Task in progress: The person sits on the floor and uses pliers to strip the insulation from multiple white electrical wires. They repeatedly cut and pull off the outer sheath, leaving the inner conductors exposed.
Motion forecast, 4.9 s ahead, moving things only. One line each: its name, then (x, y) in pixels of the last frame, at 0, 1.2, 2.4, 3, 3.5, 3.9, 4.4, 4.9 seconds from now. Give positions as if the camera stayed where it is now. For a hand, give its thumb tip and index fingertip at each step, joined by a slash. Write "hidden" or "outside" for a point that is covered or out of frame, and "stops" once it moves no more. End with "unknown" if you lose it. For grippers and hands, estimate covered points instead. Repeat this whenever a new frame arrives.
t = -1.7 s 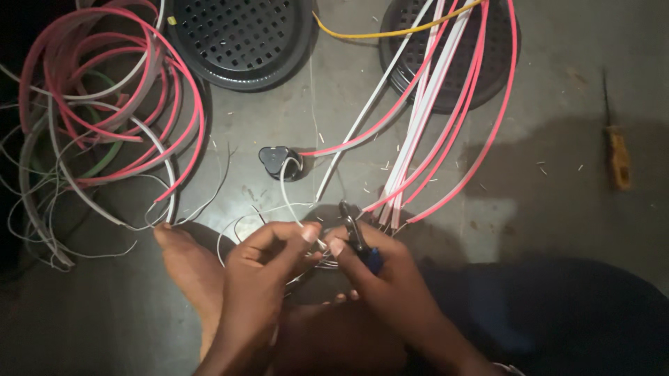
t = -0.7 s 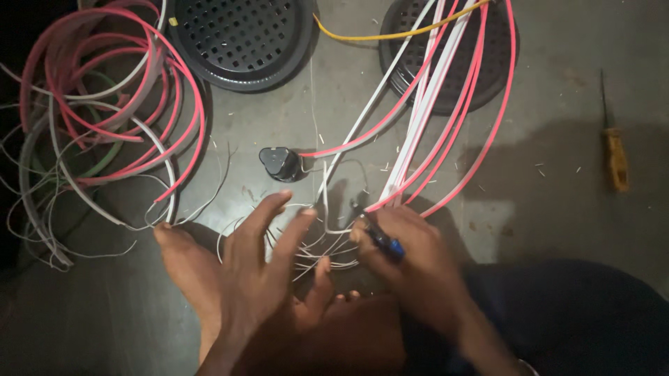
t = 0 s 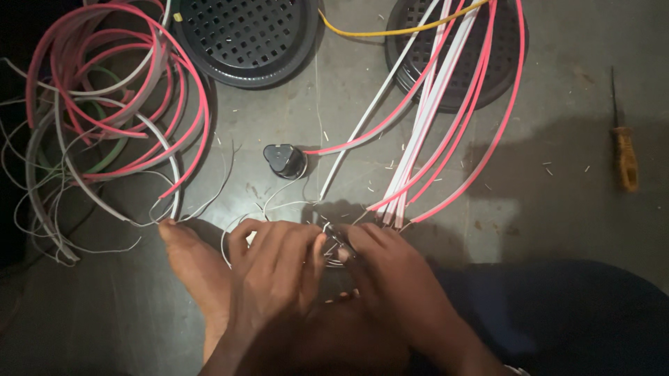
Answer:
blue-handled wire stripping pliers: (343, 242) (410, 207) (339, 247) (364, 241) (371, 238) (371, 222) (339, 250) (338, 250)
white lead wire on pink strip: (268, 205) (294, 201) (291, 204) (285, 204) (291, 205) (288, 206) stops
left hand: (322, 240)/(318, 233) (316, 245)/(313, 226) (313, 247)/(310, 233) (310, 244)/(299, 244) (326, 250)/(326, 232) (312, 238)/(310, 233) stops
right hand: (348, 261)/(341, 233) (389, 213)/(382, 200) (342, 269)/(344, 243) (343, 243)/(351, 250) (338, 248)/(337, 247) (350, 237)/(351, 236) (332, 263)/(326, 240) (330, 262)/(329, 244)

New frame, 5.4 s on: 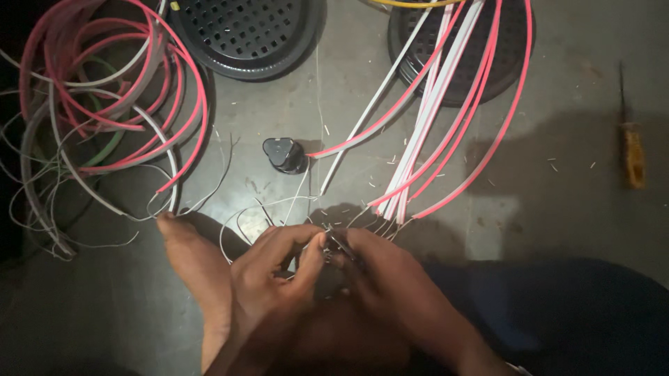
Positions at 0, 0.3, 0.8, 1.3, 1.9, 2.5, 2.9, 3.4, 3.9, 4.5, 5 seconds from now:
blue-handled wire stripping pliers: (343, 248) (344, 247) (344, 249) (343, 249) (340, 248) (377, 224) (372, 237) (367, 239) (340, 232) (348, 247) (436, 189)
white lead wire on pink strip: (290, 207) (290, 209) (291, 209) (290, 208) (292, 208) (299, 202) (304, 203) (308, 204) (292, 208) (291, 207) (299, 199)
right hand: (339, 259)/(336, 244) (336, 261)/(332, 246) (337, 261)/(350, 256) (337, 261)/(351, 257) (332, 261)/(346, 257) (354, 232)/(344, 216) (343, 240)/(340, 236) (335, 247)/(333, 248) (355, 267)/(345, 219) (343, 262)/(356, 247) (421, 188)/(411, 190)

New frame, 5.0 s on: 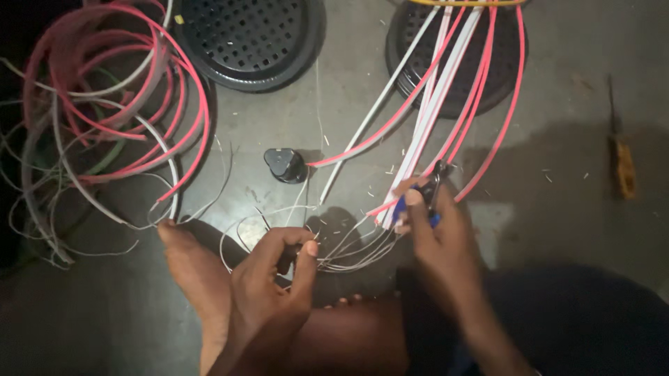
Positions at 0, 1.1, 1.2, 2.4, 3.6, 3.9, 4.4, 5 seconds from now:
blue-handled wire stripping pliers: (426, 196) (447, 198) (457, 192) (442, 199) (368, 254) (346, 248) (326, 252) (329, 260)
white lead wire on pink strip: (294, 207) (334, 201) (304, 212) (251, 221) stops
white lead wire on pink strip: (337, 245) (337, 245) (337, 245) (307, 268) (280, 202) (252, 206) (237, 208) (238, 209)
left hand: (314, 247)/(307, 240) (341, 222)/(348, 192) (295, 228)/(303, 196) (257, 315)/(260, 307) (317, 246)/(323, 256) (298, 238)/(306, 244) (285, 239)/(291, 245) (285, 240)/(292, 250)
right hand: (412, 196)/(402, 198) (435, 175)/(426, 178) (443, 173)/(432, 177) (415, 186)/(413, 189) (332, 263)/(326, 265) (337, 267)/(340, 253) (344, 281)/(334, 240) (330, 280)/(340, 261)

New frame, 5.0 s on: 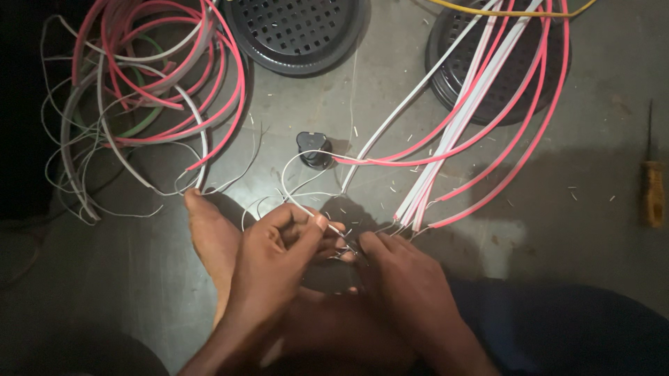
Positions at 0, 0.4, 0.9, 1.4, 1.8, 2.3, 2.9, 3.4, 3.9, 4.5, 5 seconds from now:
blue-handled wire stripping pliers: (356, 248) (367, 244) (383, 243) (388, 231) (397, 233) (359, 239) (352, 239) (396, 231) (374, 229) (370, 229) (402, 226)
white lead wire on pink strip: (284, 183) (280, 181) (311, 187) (301, 195) (300, 184) (309, 202) (311, 203) (320, 204) stops
left hand: (319, 221)/(324, 232) (313, 217)/(319, 223) (343, 245)/(336, 240) (343, 258)/(331, 247) (343, 261)/(346, 224) (338, 244)/(335, 230) (339, 243)/(335, 233) (335, 237)/(322, 231) (334, 237)/(331, 221) (337, 245)/(334, 230) (344, 245)/(329, 245)
right hand: (355, 267)/(367, 250) (354, 255)/(358, 242) (355, 248)/(351, 248) (368, 239)/(372, 227) (371, 240)/(368, 240) (355, 258)/(359, 231) (352, 265)/(361, 239) (378, 230)/(377, 231) (364, 279)/(365, 204) (376, 254)/(364, 211) (377, 230)/(376, 230)

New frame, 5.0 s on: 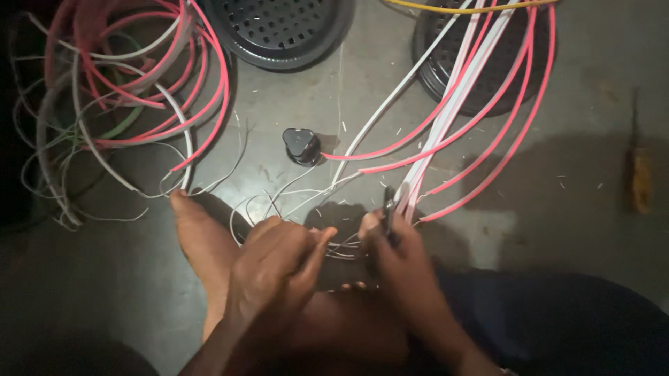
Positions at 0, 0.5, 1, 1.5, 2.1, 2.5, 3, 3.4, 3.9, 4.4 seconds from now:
blue-handled wire stripping pliers: (390, 219) (430, 202) (449, 198) (376, 245) (411, 210) (394, 234) (379, 240) (355, 240) (348, 237) (349, 238)
white lead wire on white strip: hidden (364, 237) (370, 232) (349, 209) (372, 221) (319, 188) (312, 194) (299, 190) stops
left hand: (332, 242)/(316, 243) (343, 256)/(354, 221) (367, 262)/(358, 232) (345, 207)/(339, 192) (361, 235)/(367, 233) (326, 209)/(338, 207) (340, 221)/(345, 234) (314, 210)/(318, 218) (314, 211)/(321, 219) (319, 214)/(326, 219)
right hand: (366, 225)/(365, 225) (417, 191)/(407, 202) (424, 189)/(415, 195) (346, 252)/(346, 243) (383, 213)/(380, 218) (365, 231)/(357, 235) (352, 240)/(344, 240) (354, 249)/(359, 240) (353, 259)/(350, 214) (357, 262)/(352, 221)

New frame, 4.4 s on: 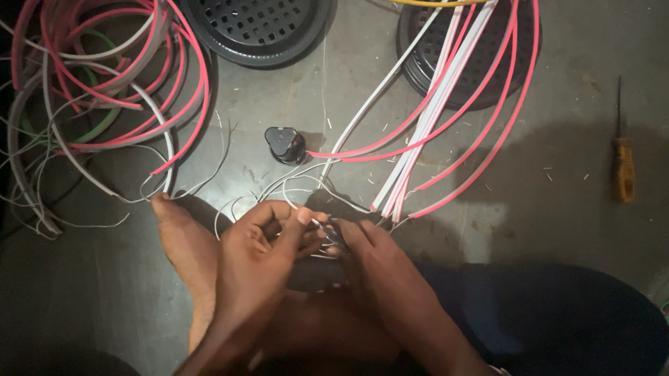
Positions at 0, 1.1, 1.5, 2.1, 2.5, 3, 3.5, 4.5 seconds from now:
blue-handled wire stripping pliers: (337, 237) (372, 236) (364, 240) (387, 213) (342, 233) (346, 233) (394, 208) (342, 236)
white lead wire on white strip: (286, 186) (310, 193) (318, 194) (339, 210) (316, 213) (333, 219) (312, 226) (302, 224)
left hand: (303, 214)/(311, 219) (334, 236)/(323, 232) (330, 248)/(317, 238) (323, 237)/(326, 216) (320, 240)/(322, 217) (327, 247)/(323, 231) (312, 222)/(318, 219) (317, 226)/(307, 217)
right hand: (345, 262)/(339, 220) (344, 235)/(342, 235) (344, 236)/(356, 229) (360, 219)/(354, 214) (345, 250)/(344, 220) (342, 254)/(352, 243) (377, 217)/(367, 214) (336, 246)/(337, 231)

